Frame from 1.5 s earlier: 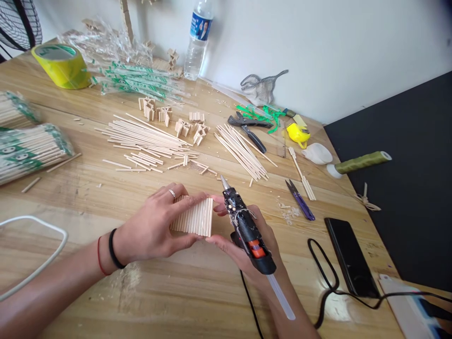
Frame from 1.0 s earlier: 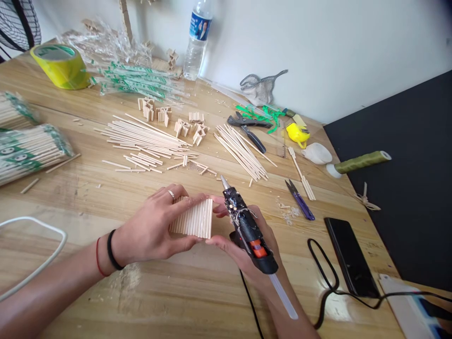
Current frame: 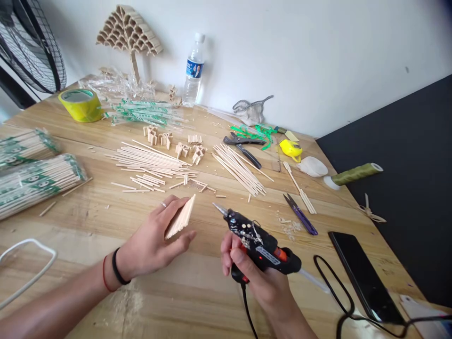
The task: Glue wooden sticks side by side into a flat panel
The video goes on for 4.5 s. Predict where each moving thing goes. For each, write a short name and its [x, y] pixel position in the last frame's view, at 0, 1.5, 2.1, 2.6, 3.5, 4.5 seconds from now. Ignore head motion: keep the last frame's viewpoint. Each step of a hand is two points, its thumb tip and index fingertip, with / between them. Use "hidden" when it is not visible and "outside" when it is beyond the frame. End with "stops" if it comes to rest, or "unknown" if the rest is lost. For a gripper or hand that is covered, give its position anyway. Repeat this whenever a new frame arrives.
flat panel of wooden sticks: [182, 218] [185, 227] stops
black hot glue gun: [258, 245] [245, 265] [244, 263] [246, 259] [248, 252] [250, 246]
left hand: [188, 229]/[195, 205] [181, 235]/[198, 214] [183, 232]/[198, 214] [181, 233]/[197, 215] [179, 236]/[197, 215] [178, 238]/[198, 216]
right hand: [232, 246]/[231, 260] [214, 266]/[214, 273] [215, 263]/[217, 276] [218, 263]/[217, 245] [220, 252]/[215, 250] [223, 244]/[228, 264]

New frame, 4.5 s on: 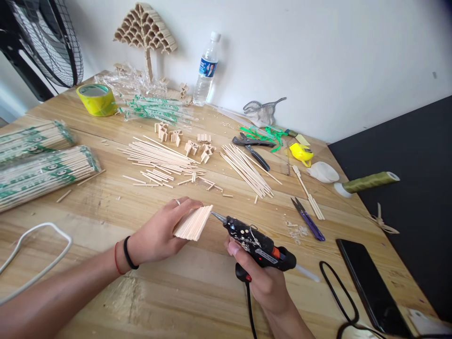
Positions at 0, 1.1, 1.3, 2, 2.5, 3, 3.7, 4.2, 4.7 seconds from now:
flat panel of wooden sticks: [193, 222] [193, 223] [193, 223] [193, 221] [195, 229] [193, 224] [196, 231] [197, 234] [198, 234]
black hot glue gun: [256, 245] [256, 241] [256, 240] [267, 219] [210, 170] [246, 160] [250, 220] stops
short wooden stick: hidden hidden hidden hidden hidden [221, 174] [223, 237] [218, 240] [216, 238]
left hand: [185, 232]/[205, 212] [185, 232]/[205, 213] [185, 232]/[206, 213] [187, 237]/[201, 216] [187, 248]/[197, 230] [193, 240]/[196, 220] [198, 238]/[204, 218] stops
right hand: [230, 241]/[233, 260] [231, 238]/[237, 259] [231, 237]/[237, 256] [242, 214]/[237, 216] [199, 172]/[202, 173] [217, 168]/[223, 172] [226, 226]/[233, 224] [222, 229]/[228, 227] [222, 227]/[227, 228]

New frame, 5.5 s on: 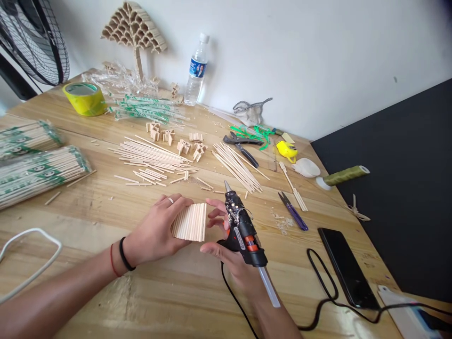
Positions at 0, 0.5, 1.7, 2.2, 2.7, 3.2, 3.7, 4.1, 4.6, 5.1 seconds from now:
flat panel of wooden sticks: [189, 222] [190, 224] [190, 224] [191, 226] [192, 225] [191, 225] [192, 225] [192, 226] [180, 211] [178, 211]
black hot glue gun: [242, 228] [243, 230] [239, 231] [240, 233] [244, 229] [244, 228] [243, 230] [251, 227] [250, 222] [248, 224]
short wooden stick: [204, 222] [205, 224] [205, 224] [206, 227] [208, 224] [208, 224] [208, 223] [208, 225] [187, 194] [186, 195]
left hand: [192, 234]/[195, 209] [194, 235]/[196, 210] [197, 240]/[196, 212] [197, 241]/[197, 215] [201, 241]/[207, 205] [199, 241]/[207, 206] [201, 240]/[205, 204] [200, 244]/[205, 208] [179, 203]/[196, 215] [183, 217]/[196, 209]
right hand: [198, 242]/[210, 206] [198, 242]/[212, 207] [196, 245]/[210, 206] [198, 244]/[211, 209] [201, 240]/[211, 205] [202, 238]/[213, 208] [203, 237]/[212, 214] [211, 238]/[219, 221] [224, 221]/[220, 224] [224, 221]/[217, 232]

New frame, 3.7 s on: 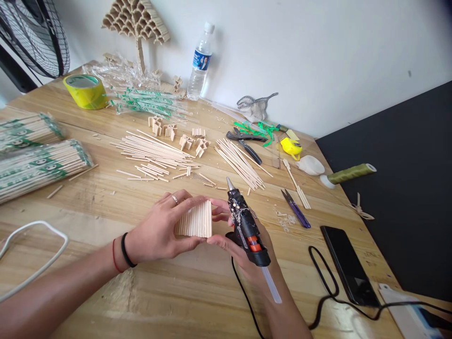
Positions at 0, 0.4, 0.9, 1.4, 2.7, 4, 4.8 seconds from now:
flat panel of wooden sticks: [194, 220] [194, 222] [182, 206] [181, 207] [190, 224] stops
black hot glue gun: [246, 226] [255, 223] [253, 218] [251, 220] [242, 208] [234, 212] [245, 206]
short wooden stick: [210, 218] [211, 221] [190, 189] [188, 190] [205, 225] stops
left hand: [203, 236]/[208, 200] [202, 240]/[208, 204] [181, 198]/[199, 211] [186, 213]/[199, 205] [199, 236]/[203, 210] [197, 231]/[205, 210] [193, 233]/[198, 212]
right hand: [205, 233]/[215, 210] [214, 234]/[222, 217] [227, 217]/[222, 220] [227, 217]/[220, 228] [222, 210]/[217, 211] [218, 216]/[214, 213] [233, 207]/[232, 224]

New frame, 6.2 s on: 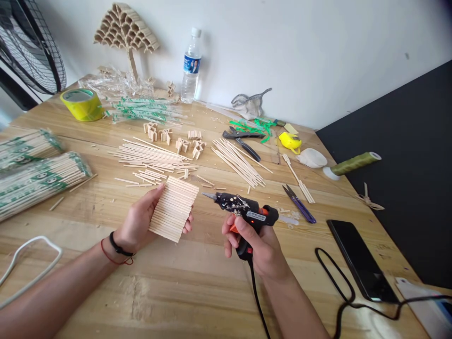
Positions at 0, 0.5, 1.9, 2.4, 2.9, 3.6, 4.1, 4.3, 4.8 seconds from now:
black hot glue gun: [245, 211] [234, 215] [232, 216] [228, 219] [227, 222] [231, 220] [231, 221] [221, 228] [229, 224]
left hand: [170, 182]/[190, 203] [171, 185]/[189, 203] [171, 184]/[188, 205] [168, 187]/[188, 205] [168, 187]/[186, 194] [167, 186]/[182, 183] unknown
right hand: [233, 218]/[227, 230] [220, 221]/[216, 236] [215, 223]/[215, 235] [213, 225]/[213, 232] [210, 230]/[211, 236] [214, 228]/[215, 233] [212, 229]/[217, 237] [207, 236]/[215, 244] [209, 233]/[218, 241]

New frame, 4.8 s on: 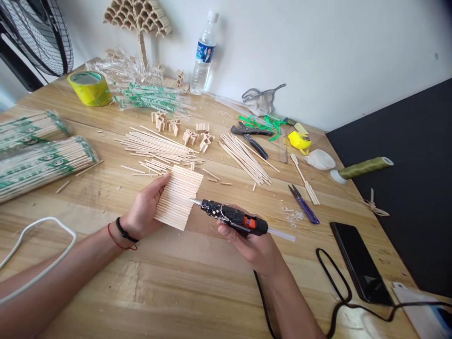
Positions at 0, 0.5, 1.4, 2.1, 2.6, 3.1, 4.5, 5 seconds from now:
black hot glue gun: [234, 218] [227, 222] [227, 222] [226, 222] [223, 224] [229, 223] stops
short wooden stick: [189, 170] [188, 170] [187, 168] [188, 169] [191, 172] [187, 169] [195, 176] [195, 178]
left hand: [171, 175]/[187, 172] [172, 174]/[187, 172] [167, 174]/[186, 170] [169, 174]/[187, 171] [172, 174]/[190, 173] [169, 173]/[187, 170] [176, 177]/[190, 177] [179, 179]/[194, 181]
right hand: [215, 225]/[222, 233] [212, 228]/[220, 237] [210, 230]/[220, 238] [209, 230]/[220, 237] [206, 233]/[216, 240] [210, 232]/[219, 239] [212, 225]/[219, 233] [212, 225]/[218, 231]

